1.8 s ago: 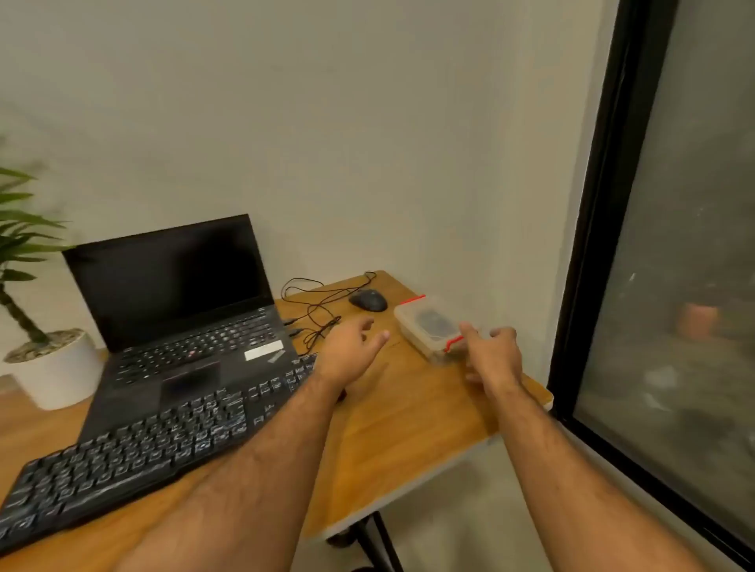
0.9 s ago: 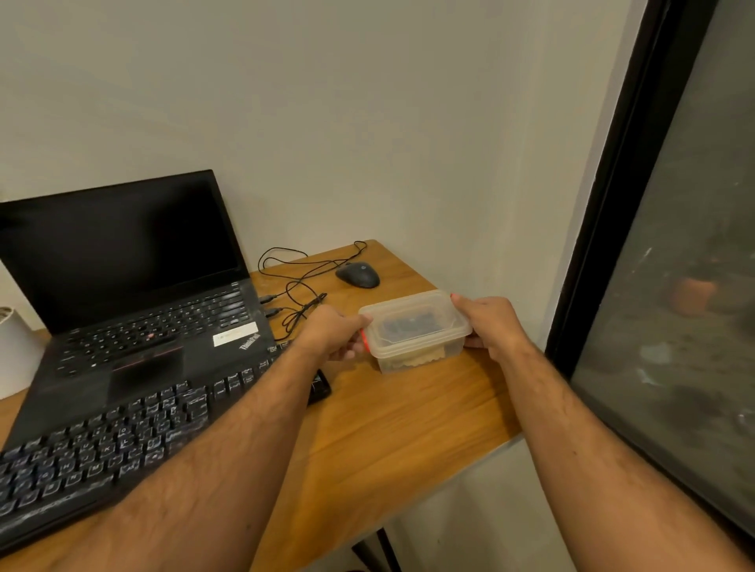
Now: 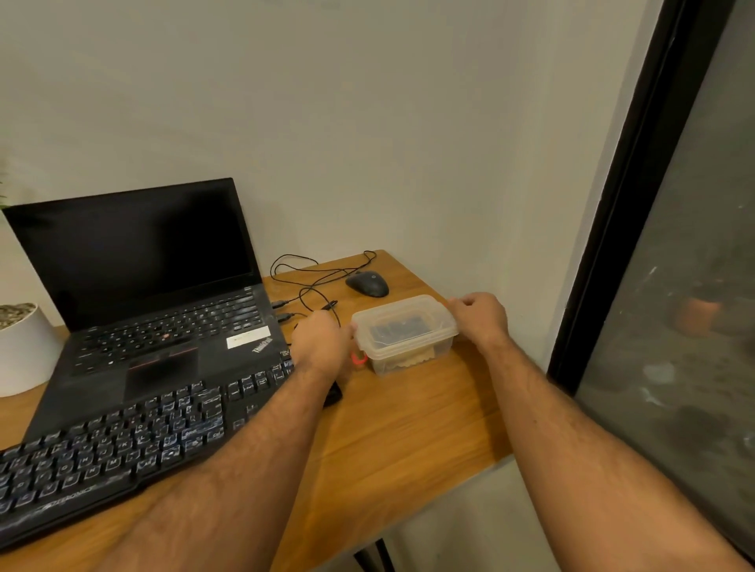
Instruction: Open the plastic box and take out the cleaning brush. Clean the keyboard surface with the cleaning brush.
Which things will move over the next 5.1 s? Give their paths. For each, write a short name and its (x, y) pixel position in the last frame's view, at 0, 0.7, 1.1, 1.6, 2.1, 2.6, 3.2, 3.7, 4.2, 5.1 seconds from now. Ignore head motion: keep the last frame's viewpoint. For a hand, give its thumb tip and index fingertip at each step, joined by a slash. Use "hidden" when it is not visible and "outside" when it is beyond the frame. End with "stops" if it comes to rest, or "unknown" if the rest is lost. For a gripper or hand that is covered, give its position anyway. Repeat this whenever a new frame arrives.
clear plastic box with red latches: (406, 340) (393, 326) stops
clear plastic lid: (405, 326) (397, 312) (422, 349) (430, 377) (420, 379) stops
black cleaning brush: (402, 330) (402, 330) (402, 330) (402, 330) (402, 330) (371, 325) (291, 328) (62, 415) outside outside
left hand: (351, 320)/(334, 337) (364, 322)/(349, 316) (384, 372)/(379, 369) (381, 396)/(381, 380) (372, 330)/(363, 307) (376, 334)/(359, 319) (295, 304)/(297, 312) (128, 402)/(148, 392) outside outside/(0, 453)
right hand: (452, 301)/(454, 321) (444, 313)/(443, 299) (481, 338)/(475, 336) (469, 358)/(469, 359) (407, 315)/(403, 304) (389, 330)/(380, 318) (320, 321)/(307, 290) (151, 361)/(164, 341) outside outside

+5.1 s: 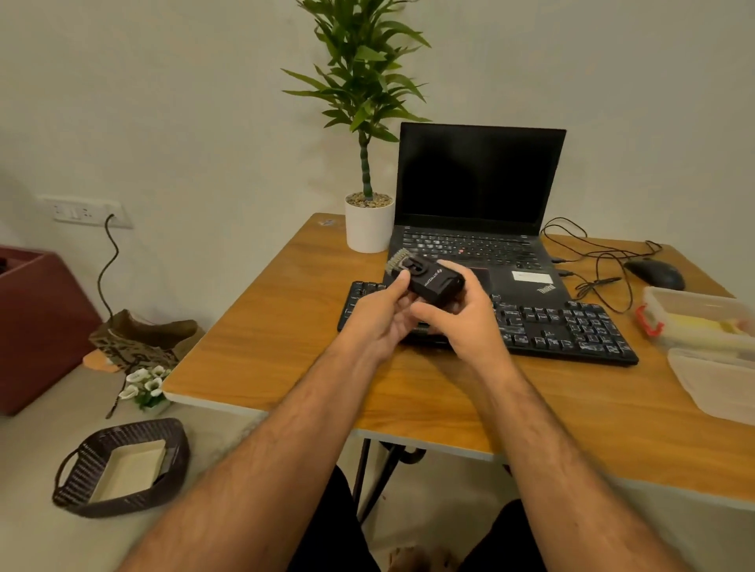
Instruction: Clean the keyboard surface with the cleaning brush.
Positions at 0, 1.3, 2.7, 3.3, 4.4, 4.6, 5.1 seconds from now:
black cleaning brush: (427, 278) (369, 253) (371, 263) (363, 273) (360, 286) (364, 289) (375, 276)
left hand: (408, 275)/(419, 281) (366, 332)/(348, 283) (366, 340)/(352, 291) stops
right hand: (413, 306)/(434, 266) (354, 259)/(366, 237) (359, 270)/(359, 232) (355, 278)/(349, 238) (353, 291)/(341, 251) (357, 292)/(343, 255) (369, 284)/(361, 242)

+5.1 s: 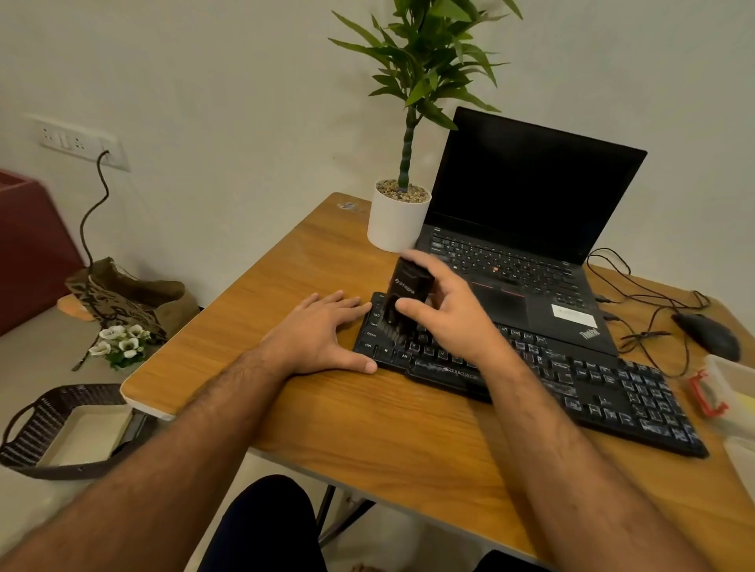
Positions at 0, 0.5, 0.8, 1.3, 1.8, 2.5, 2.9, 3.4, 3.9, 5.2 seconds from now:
black cleaning brush: (407, 295) (413, 311) (417, 306) (426, 302) (408, 294) (419, 263) (425, 268) (433, 264) (433, 273) (440, 287)
left hand: (381, 367)/(370, 299) (381, 368)/(370, 302) (391, 369)/(371, 298) (403, 365)/(375, 292) stops
right hand: (398, 303)/(398, 249) (406, 321)/(402, 270) (405, 325)/(407, 264) (412, 314)/(415, 254) (401, 307)/(399, 252) (408, 272)/(412, 222) (419, 277)/(418, 227) (425, 274)/(431, 224) (427, 282)/(436, 233) (437, 299)/(431, 247)

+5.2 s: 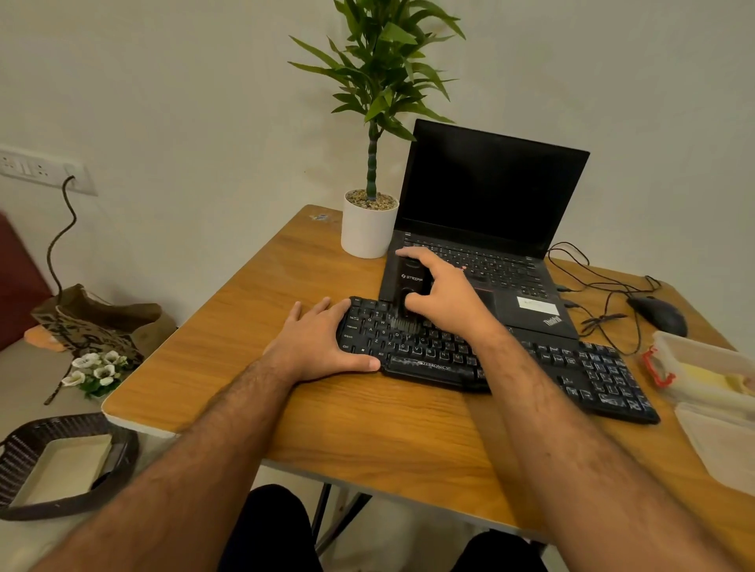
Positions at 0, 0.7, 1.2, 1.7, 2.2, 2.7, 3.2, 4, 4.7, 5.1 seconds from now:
black cleaning brush: (409, 287) (406, 300) (416, 296) (399, 313) (405, 334) (430, 332) (443, 321) (425, 313) (415, 296) (429, 283)
left hand: (380, 363)/(348, 297) (381, 362)/(353, 298) (380, 361)/(350, 297) (380, 362)/(350, 300) (381, 364)/(350, 300) (382, 366)/(350, 300) (377, 366)/(348, 301) (418, 365)/(377, 297) stops
right hand: (408, 298)/(398, 250) (404, 309)/(397, 261) (409, 307)/(405, 257) (394, 323)/(384, 272) (403, 342)/(389, 290) (427, 340)/(421, 286) (438, 328)/(436, 276) (421, 323)/(414, 275) (414, 306)/(408, 261) (426, 291)/(425, 248)

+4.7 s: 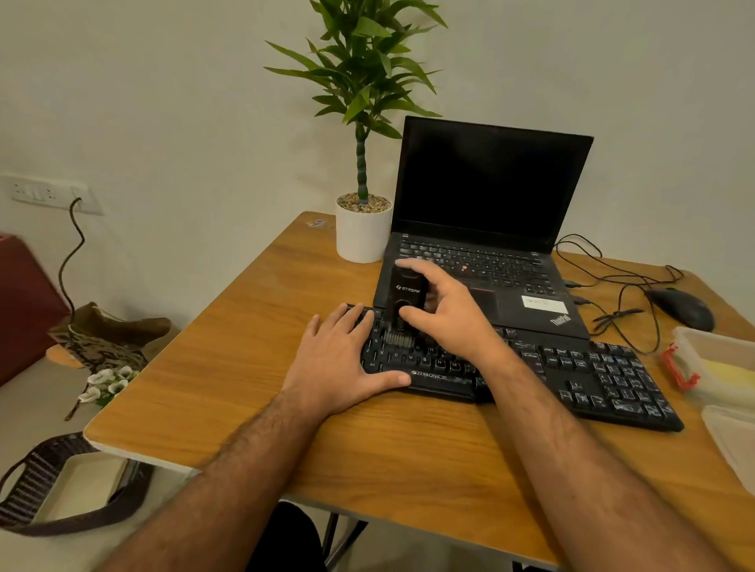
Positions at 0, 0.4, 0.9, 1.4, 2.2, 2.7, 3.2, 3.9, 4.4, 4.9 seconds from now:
black cleaning brush: (406, 302) (421, 286) (451, 286) (432, 289) (430, 296) (436, 302) (436, 310) (434, 337) (454, 338) (451, 352)
left hand: (410, 374)/(370, 306) (410, 374)/(372, 306) (411, 377)/(372, 306) (414, 387)/(380, 311) (413, 384)/(383, 317) (437, 394)/(392, 317) stops
right hand: (405, 312)/(396, 265) (418, 295)/(415, 250) (447, 291)/(450, 246) (428, 298)/(433, 251) (425, 307)/(423, 259) (432, 308)/(430, 262) (428, 317)/(430, 267) (431, 343)/(425, 292) (448, 344)/(443, 291) (446, 358)/(437, 304)

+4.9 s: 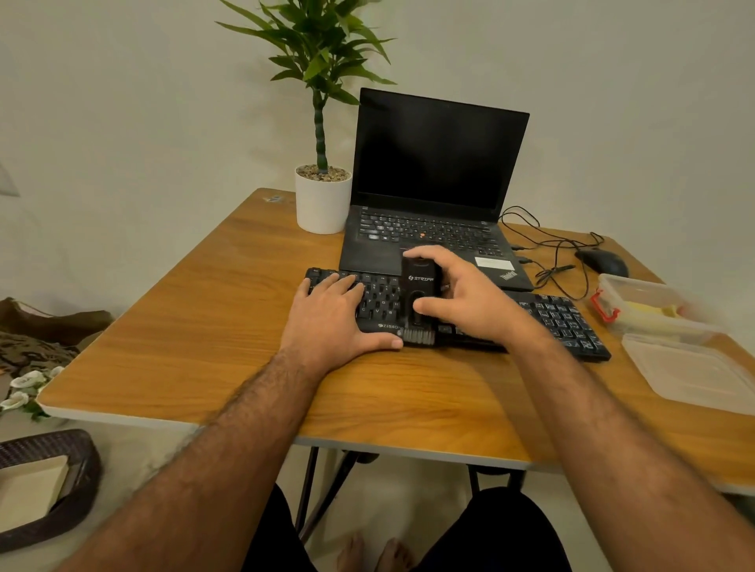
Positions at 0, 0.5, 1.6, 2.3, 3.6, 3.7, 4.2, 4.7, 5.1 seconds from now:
black cleaning brush: (419, 295) (424, 291) (419, 257) (422, 268) (429, 255) (438, 254) (447, 258) (438, 271) (447, 308)
left hand: (404, 339)/(360, 279) (405, 338)/(362, 278) (419, 336)/(379, 282) (422, 343)/(381, 286) (423, 349)/(382, 284) stops
right hand: (415, 301)/(404, 252) (418, 299)/(415, 247) (412, 265)/(412, 218) (416, 276)/(416, 228) (423, 263)/(426, 218) (430, 259)/(435, 215) (437, 265)/(449, 212) (427, 276)/(435, 225) (439, 314)/(438, 261)

